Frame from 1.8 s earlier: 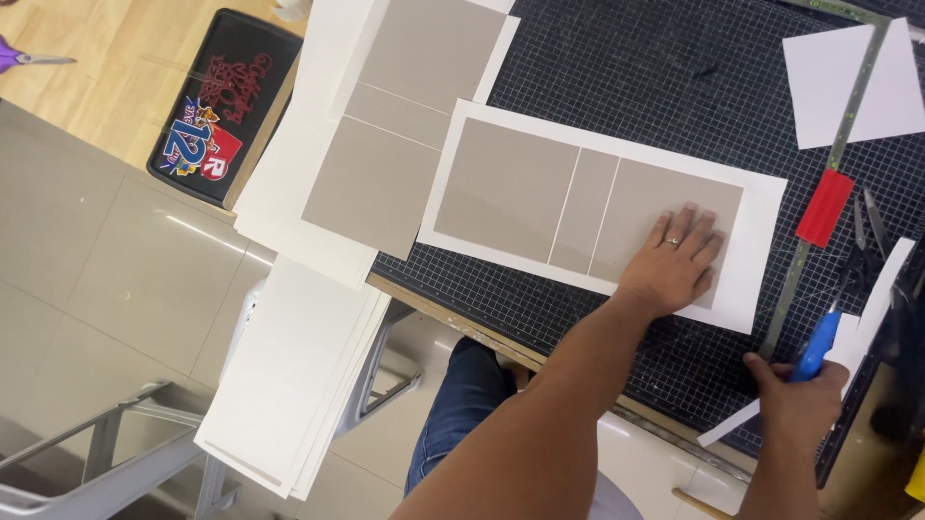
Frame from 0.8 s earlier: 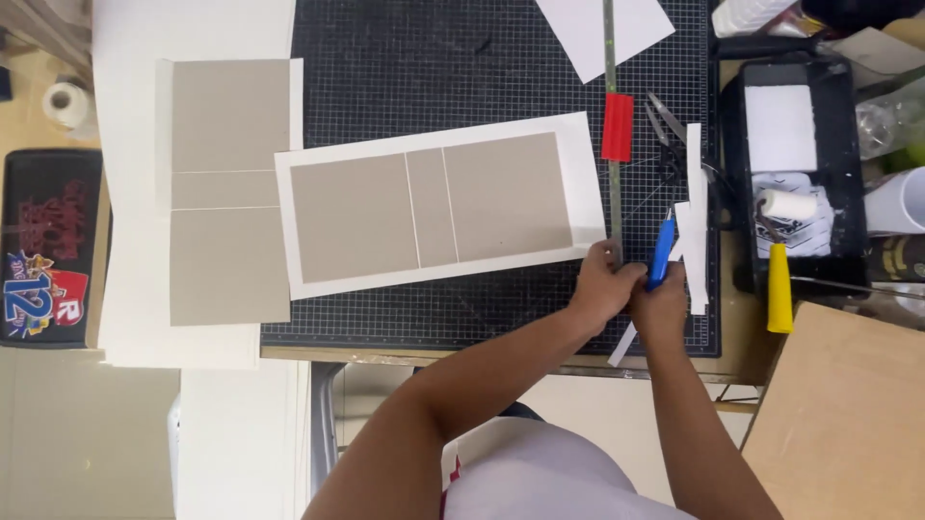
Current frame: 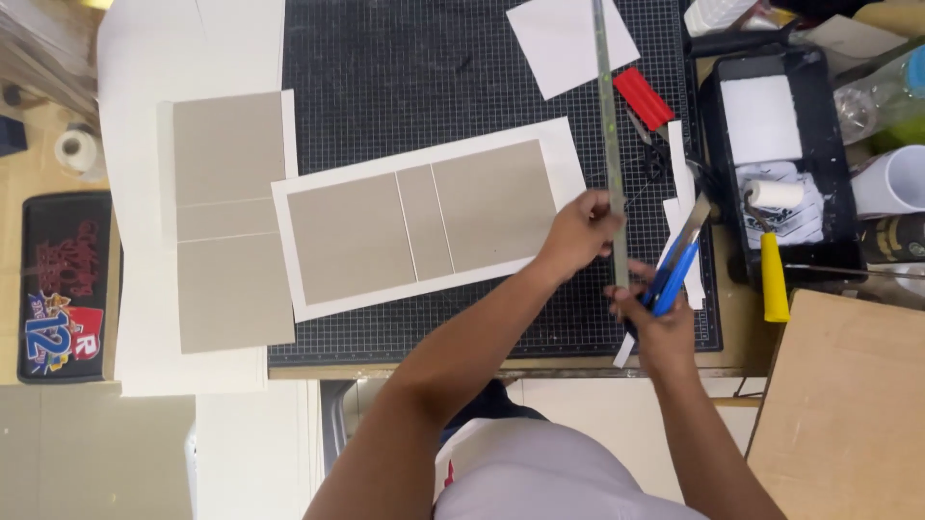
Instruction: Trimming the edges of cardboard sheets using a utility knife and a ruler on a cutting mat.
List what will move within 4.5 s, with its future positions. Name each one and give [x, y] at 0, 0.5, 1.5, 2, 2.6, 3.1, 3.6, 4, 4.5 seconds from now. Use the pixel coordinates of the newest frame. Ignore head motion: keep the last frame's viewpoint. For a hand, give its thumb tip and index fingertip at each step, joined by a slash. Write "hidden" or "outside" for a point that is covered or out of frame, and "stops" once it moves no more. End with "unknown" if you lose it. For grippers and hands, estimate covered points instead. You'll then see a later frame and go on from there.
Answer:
blue utility knife: [676, 266] [628, 301] [621, 316] [629, 291] [562, 165] [557, 160] [561, 179] [582, 260] [634, 285]
L-shaped metal ruler: [608, 123] [549, 168] [553, 184] [557, 197] stops
wide white paper strip: hidden hidden hidden hidden hidden hidden hidden [578, 183] [583, 219]
left hand: [623, 215]/[618, 201] [572, 261]/[565, 254] [569, 208]/[557, 156] [565, 212]/[553, 154] [553, 213]/[550, 162] stops
right hand: [618, 292]/[630, 265] [586, 326]/[595, 310] [589, 343]/[609, 342] [609, 308]/[618, 298] [559, 188]/[565, 148] [561, 187]/[560, 148] [564, 206]/[565, 165] [583, 293]/[587, 251] [627, 315]/[641, 266]

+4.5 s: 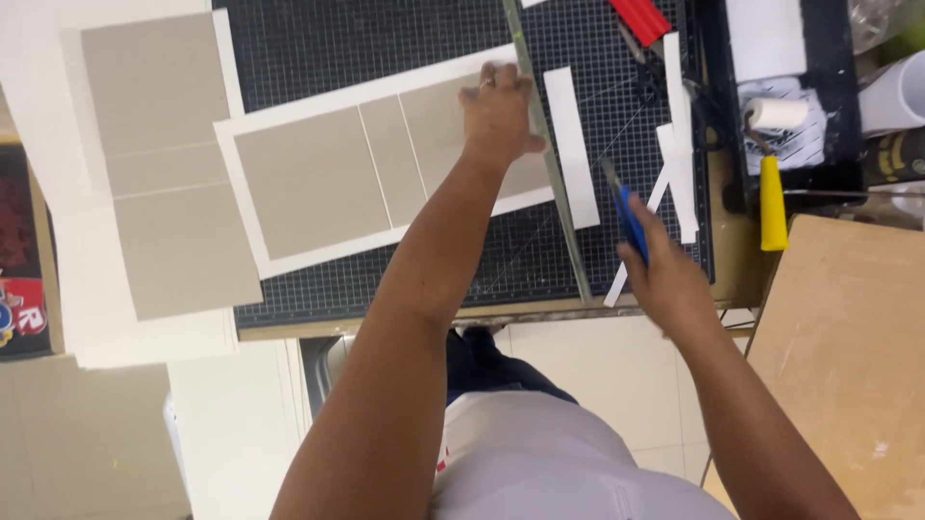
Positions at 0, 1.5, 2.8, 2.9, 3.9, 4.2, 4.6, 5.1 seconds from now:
grey cardboard sheet with white border: [393, 162] [323, 160] [379, 197] stops
blue utility knife: [629, 217] [665, 178] [520, 155] [519, 154] [536, 209] [544, 243] [553, 280] [601, 251]
L-shaped metal ruler: [543, 130] [565, 84] [558, 117] stops
wide white paper strip: [571, 147] [661, 120] stops
left hand: [545, 148]/[525, 82] [298, 210]/[286, 206] [500, 146]/[503, 120] [499, 148]/[502, 121] [506, 152]/[502, 118] [506, 152]/[502, 117] [509, 150]/[502, 116] [462, 214]/[448, 186]
right hand: [621, 250]/[635, 195] [634, 207]/[671, 197] [517, 185]/[525, 136] [517, 185]/[523, 135] [534, 245]/[542, 198] [543, 279]/[550, 231] [553, 316]/[558, 270] [570, 298]/[606, 230]

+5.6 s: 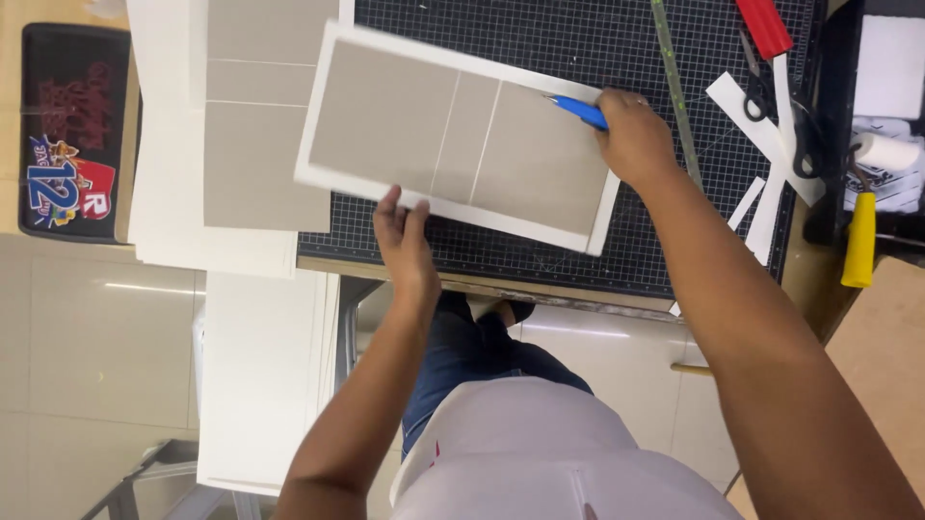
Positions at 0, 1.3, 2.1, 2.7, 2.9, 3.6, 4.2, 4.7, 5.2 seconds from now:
grey cardboard sheet with white border: [467, 139] [520, 58] [520, 58] [520, 58] [520, 58] [520, 58] [520, 58] [513, 51] [508, 59]
blue utility knife: [581, 111] [540, 233] [575, 238] [616, 258] [599, 235] [529, 255] [739, 186] [666, 158] [596, 133]
long narrow white paper strip: [610, 188] [464, 205] [464, 205] [463, 205] [468, 218] [491, 264] [699, 199] [724, 173] [724, 173]
left hand: [421, 206]/[397, 191] [476, 174]/[457, 136] [483, 191]/[455, 150] [478, 210]/[432, 164] [474, 231]/[438, 178] [479, 263]/[474, 249] [487, 186]/[474, 159] [499, 182]/[472, 149] [550, 154]/[552, 123]
right hand: [591, 128]/[598, 117] [567, 262]/[534, 230] [626, 265]/[559, 236] [622, 293]/[615, 231] [565, 263]/[582, 252] [527, 283]/[542, 258] [687, 219]/[717, 205] [624, 183]/[648, 177] [590, 170]/[609, 115]

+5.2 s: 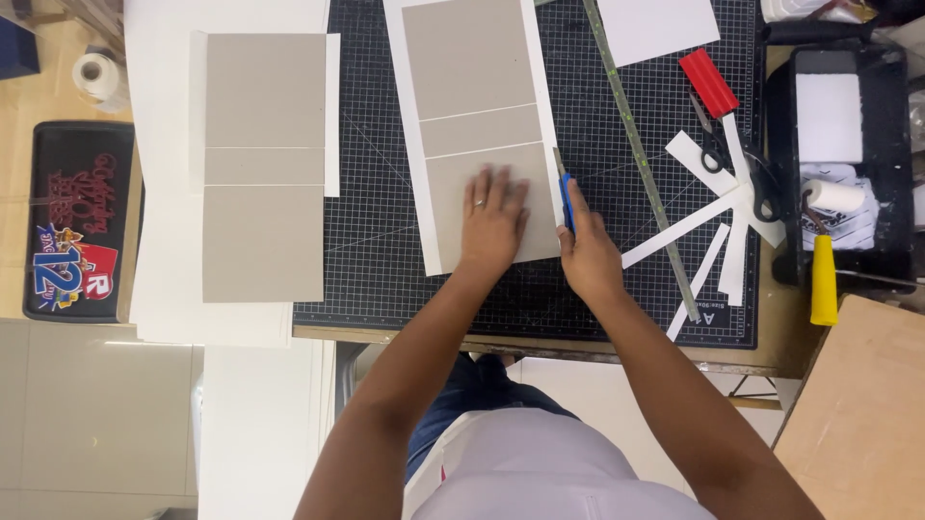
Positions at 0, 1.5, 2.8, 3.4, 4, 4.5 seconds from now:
grey cardboard sheet with white border: [480, 131] [484, 131] [484, 131] [484, 131] [479, 132] [454, 139]
blue utility knife: [565, 196] [558, 195] [570, 260] [579, 308] [586, 196] [519, 238]
short white paper strip: hidden hidden hidden [561, 196] [555, 199] [453, 222]
left hand: [527, 211]/[526, 183] [539, 190]/[539, 171] [540, 188]/[538, 173] [540, 187]/[538, 172] [476, 234]/[463, 210] [452, 241]/[439, 214]
right hand: [563, 230]/[575, 180] [558, 227]/[558, 182] [575, 296]/[573, 249] [582, 344]/[585, 297] [562, 222]/[578, 208] [509, 270]/[520, 247]

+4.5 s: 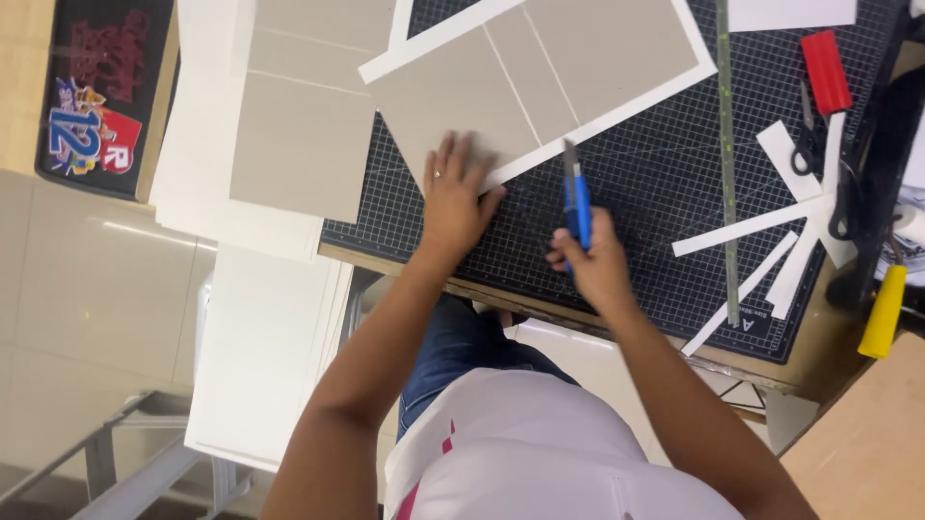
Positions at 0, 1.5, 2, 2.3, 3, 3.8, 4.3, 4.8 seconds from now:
blue utility knife: [578, 202] [567, 210] [566, 208] [564, 207] [561, 204] [564, 216] [582, 194] [608, 225]
short white paper strip: [509, 170] [508, 177] [509, 183] [492, 176] [493, 182] [489, 187] [489, 187] [565, 233]
left hand: [503, 190]/[496, 158] [524, 176]/[498, 141] [521, 185]/[497, 153] [485, 179]/[456, 151] [485, 188]/[467, 156] [525, 170]/[526, 162] [449, 88]/[440, 48] [439, 128]/[442, 93]
right hand: [560, 234]/[575, 212] [563, 235]/[565, 181] [562, 233]/[562, 178] [561, 233]/[561, 179] [561, 233]/[561, 178] [571, 248]/[567, 195] [557, 216]/[569, 196] [620, 243]/[624, 233]

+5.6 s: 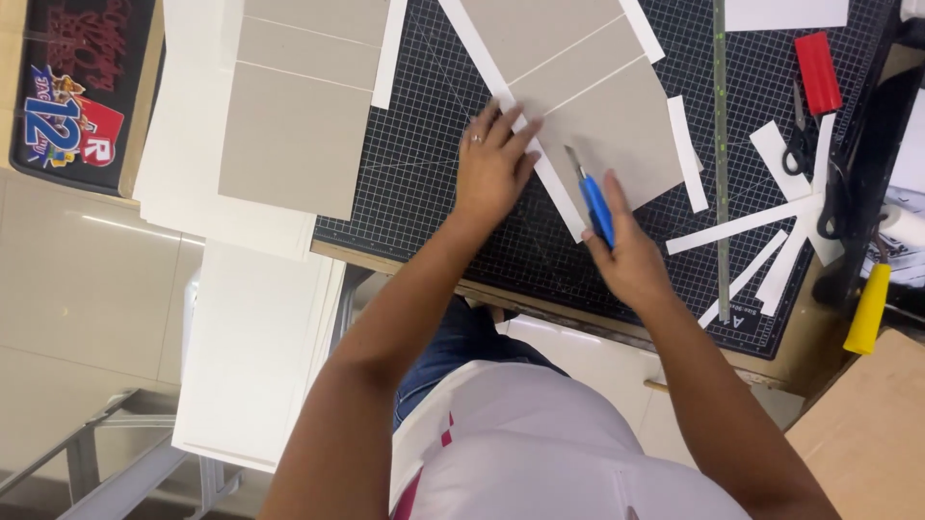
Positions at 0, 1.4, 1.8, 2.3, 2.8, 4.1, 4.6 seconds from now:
grey cardboard sheet with white border: [581, 66] [588, 84] stops
blue utility knife: [594, 204] [560, 180] [559, 176] [563, 178] [583, 207] [598, 226] [601, 235]
left hand: [535, 154]/[540, 121] [529, 143]/[529, 110] [531, 143]/[534, 105] [530, 143]/[535, 115] [531, 142]/[536, 115] [559, 175]/[538, 110] [558, 176]/[538, 111]
right hand: [583, 240]/[609, 178] [563, 213]/[561, 166] [564, 211]/[558, 166] [575, 218]/[563, 174] [594, 252]/[584, 206] [606, 264]/[592, 221] [611, 274]/[597, 231]

